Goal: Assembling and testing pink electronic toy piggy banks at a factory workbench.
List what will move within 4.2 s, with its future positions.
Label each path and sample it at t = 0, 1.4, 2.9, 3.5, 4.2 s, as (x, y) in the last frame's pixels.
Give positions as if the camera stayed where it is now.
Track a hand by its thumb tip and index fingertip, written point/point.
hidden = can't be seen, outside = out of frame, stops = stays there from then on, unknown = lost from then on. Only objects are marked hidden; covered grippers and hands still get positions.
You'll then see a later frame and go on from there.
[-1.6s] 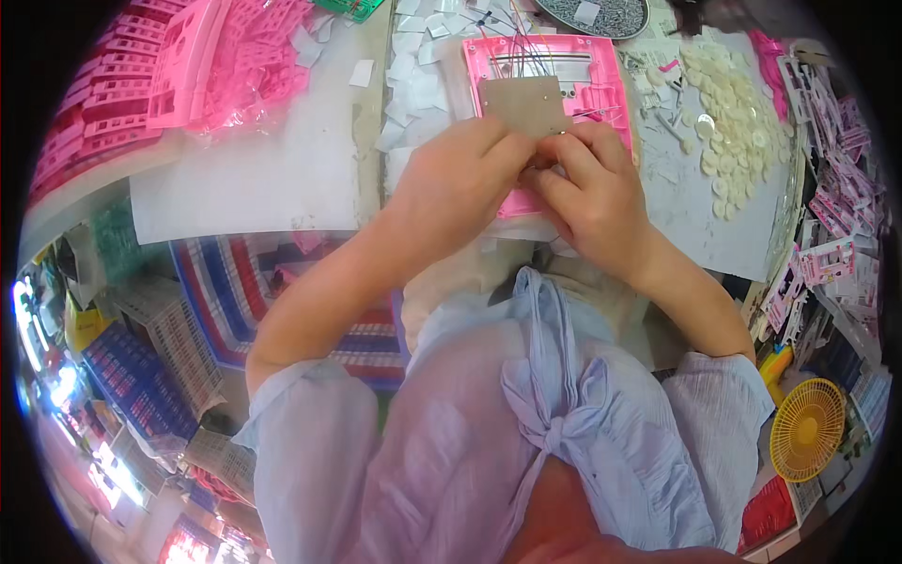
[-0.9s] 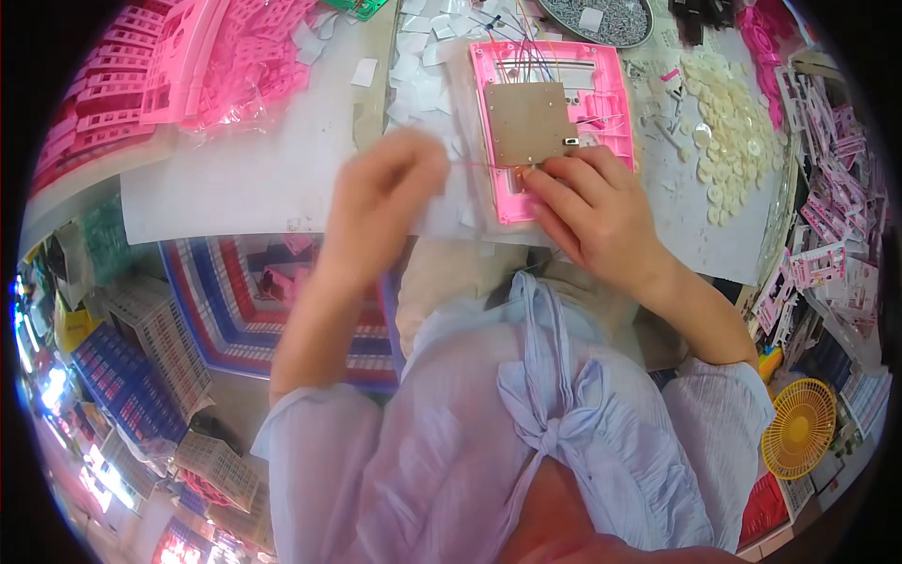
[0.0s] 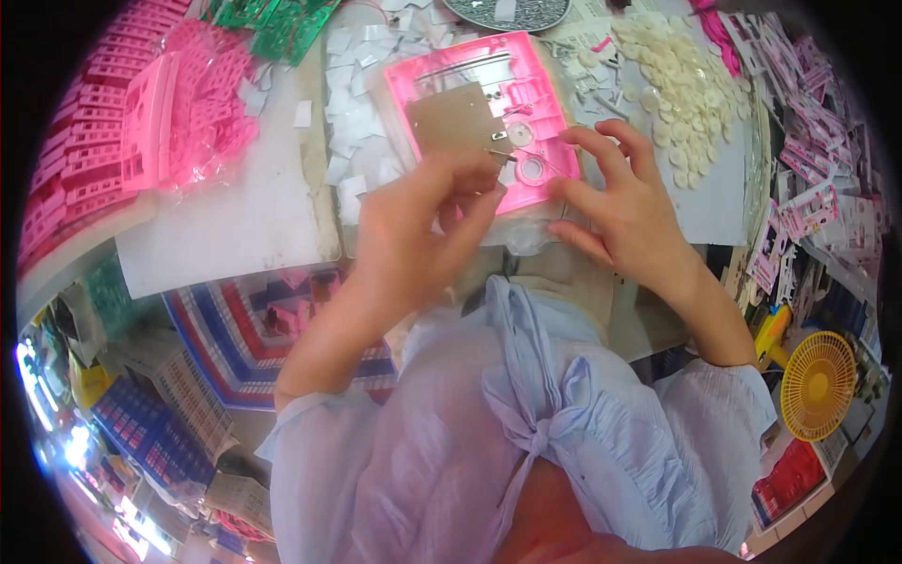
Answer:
left hand: (475, 196)/(485, 165) (485, 223)/(494, 209) (451, 73)/(436, 60) (461, 76)/(453, 62) (475, 67)/(475, 56)
right hand: (563, 223)/(569, 186) (544, 222)/(538, 204) (486, 59)/(498, 61) (511, 86)/(476, 83) (514, 82)/(519, 75)

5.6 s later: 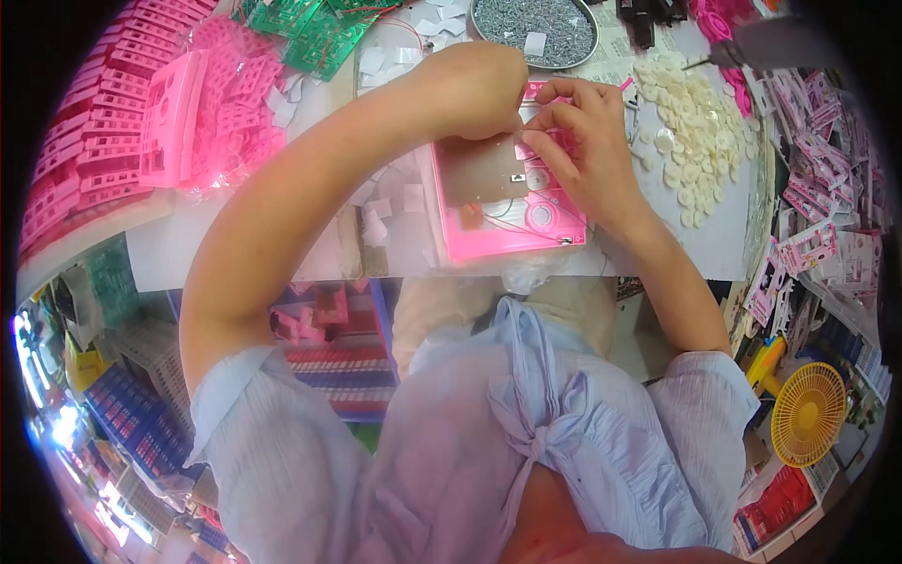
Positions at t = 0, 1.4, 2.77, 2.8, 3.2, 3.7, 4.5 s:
black plastic feeder mechanism: hidden hidden hidden hidden (637, 20) (628, 86) (503, 176)
left hand: (506, 120)/(493, 112) (477, 72)/(471, 60) (487, 126)/(482, 117) (489, 126)/(483, 117) (479, 138)/(478, 125) (454, 118)/(453, 109) (456, 166)/(481, 146)
right hand: (530, 136)/(541, 130) (552, 171)/(535, 152) (535, 146)/(525, 110) (533, 151)/(522, 115) (656, 41)/(630, 2) (626, 106)/(630, 64) (522, 195)/(502, 149)

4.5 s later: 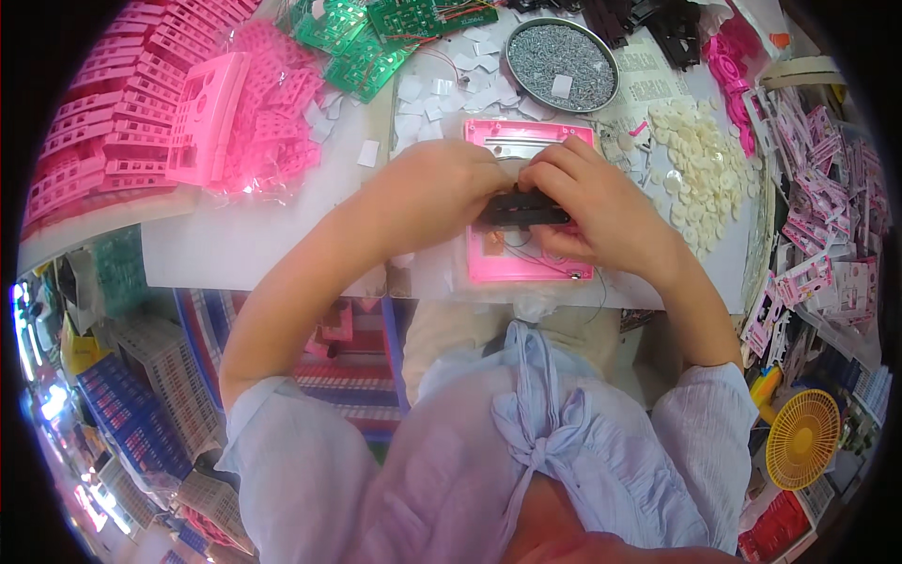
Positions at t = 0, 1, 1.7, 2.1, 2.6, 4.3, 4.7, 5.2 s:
gray electric screwdriver: (794, 111) (794, 111) (794, 111) (794, 111) (794, 111) (794, 111) (800, 111) (687, 25)
left hand: (484, 198)/(509, 180) (489, 174)/(494, 162) (506, 179)/(505, 172) (512, 173)/(505, 167) (510, 176)/(503, 171) (522, 166)/(507, 166) (550, 70)/(550, 65) (555, 73)/(549, 73)
right hand: (543, 229)/(529, 185) (541, 222)/(532, 159) (544, 219)/(529, 186) (543, 218)/(535, 187) (555, 224)/(539, 171) (576, 215)/(561, 177) (831, 125)/(835, 101) outside

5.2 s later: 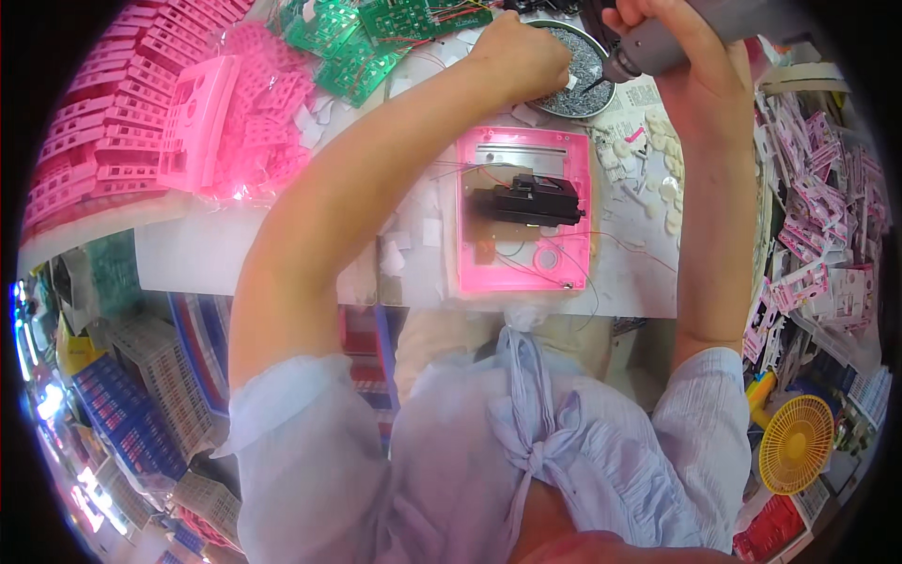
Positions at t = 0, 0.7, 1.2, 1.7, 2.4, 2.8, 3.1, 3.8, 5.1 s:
black plastic feeder mechanism: (527, 202) (527, 202) (539, 203) (530, 202) (527, 205) (534, 203) (537, 159) (522, 150) (532, 147)
gray electric screwdriver: (691, 31) (778, 168) (757, 233) (748, 221) (712, 214) (685, 138) outside hidden (768, 169)
left hand: (553, 76)/(546, 76) (579, 125)/(575, 118) (539, 207)/(538, 198) (526, 213)/(517, 180) (506, 237)/(505, 191) (510, 230)/(505, 182) (510, 212)/(477, 144) (511, 203)/(503, 148) (551, 199)/(546, 190)
right hand: outside (763, 157)/(753, 80) (719, 239)/(698, 149) (678, 207)/(663, 130) (552, 205)/(575, 159) (530, 210)/(517, 117) (551, 189)/(539, 142) (565, 171)/(545, 136) (734, 160)/(722, 75)

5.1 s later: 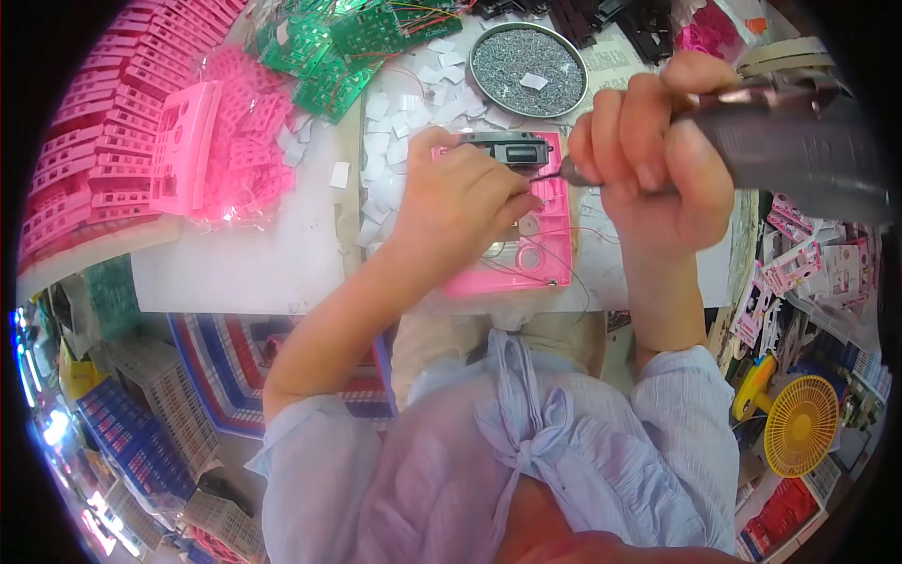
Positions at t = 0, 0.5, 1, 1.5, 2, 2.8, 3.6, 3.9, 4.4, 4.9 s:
pink toy panel with circuit board: (506, 214) (505, 213) (506, 215) (412, 226) (282, 379) hidden hidden hidden hidden hidden
black plastic feeder mechanism: (502, 151) (502, 151) (508, 148) (340, 189) hidden hidden hidden hidden hidden hidden
gray electric screwdriver: (740, 148) (740, 153) (655, 81) (682, 24) (685, 19) stops
magenta plastic knob: hidden hidden hidden hidden hidden hidden (559, 214) (528, 239) (529, 225) (524, 226)
pink toy front panel: (185, 148) (185, 148) (185, 148) (185, 148) (185, 148) (185, 148) (185, 148) (185, 148) (185, 148) (195, 126)
white-backed printed face card: hidden hidden hidden hidden (738, 102) hidden (744, 122) stops
left hand: (525, 200)/(519, 191) (536, 191)/(520, 175) (520, 169)/(516, 152) (345, 213)/(334, 149) (272, 384)/(252, 374) (488, 297)/(490, 275) (547, 246)/(536, 230) (513, 256)/(506, 236) (494, 278)/(506, 236) (211, 169)/(146, 143)
right hand: (692, 141)/(670, 56) (677, 162)/(662, 81) (551, 88)/(562, 78) (685, 22)/outside (739, 125)/(739, 115) (706, 106)/(715, 91) (566, 233)/(577, 184) (554, 243)/(563, 231) (541, 214)/(531, 199) (623, 217)/(621, 201)

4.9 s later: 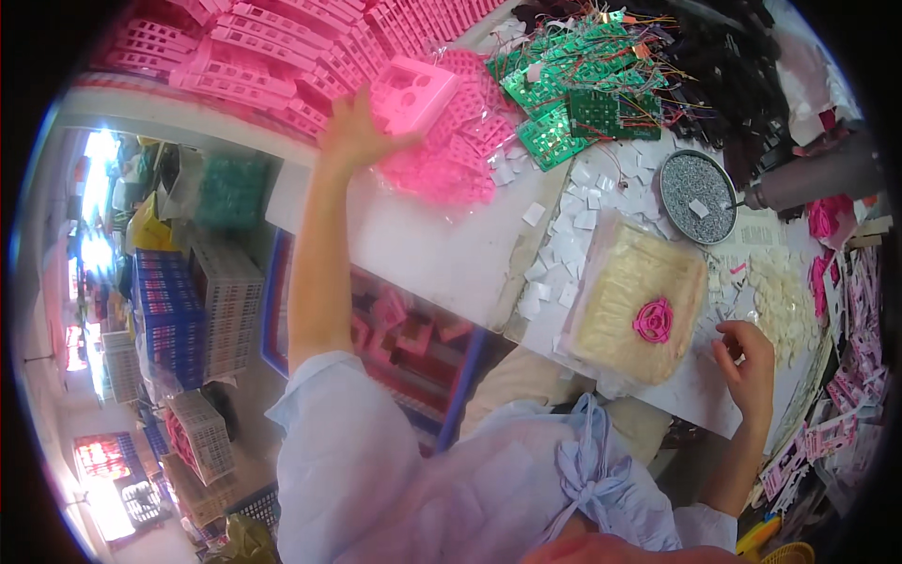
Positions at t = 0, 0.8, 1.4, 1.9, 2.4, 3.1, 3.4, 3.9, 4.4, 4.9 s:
pink toy front panel: (411, 99) (618, 275) (655, 249) (668, 275) (678, 276) (653, 282) (653, 288) (635, 255) (646, 265) (644, 300)
Hello Kitty printed face card: hidden hidden (838, 342) (613, 301) (618, 273) (628, 297) (636, 306) (627, 273) (636, 284) hidden
left hand: (412, 143)/(357, 85) (594, 273)/(587, 194) (633, 349)/(634, 259) (598, 309)/(590, 246) (628, 306)/(573, 190) (618, 321)/(581, 218) (614, 253)/(583, 199) (543, 214)/(555, 219) (576, 223)/(591, 212) (568, 307)/(606, 298)
right hand: (721, 342)/(725, 328) (822, 353)/(837, 330) (861, 375)/(870, 365) (705, 310)/(750, 251) (697, 301)/(704, 249) (648, 335)/(684, 253) (672, 330)/(680, 245) (662, 347)/(664, 295) (666, 356)/(673, 301) (683, 324)/(682, 283)

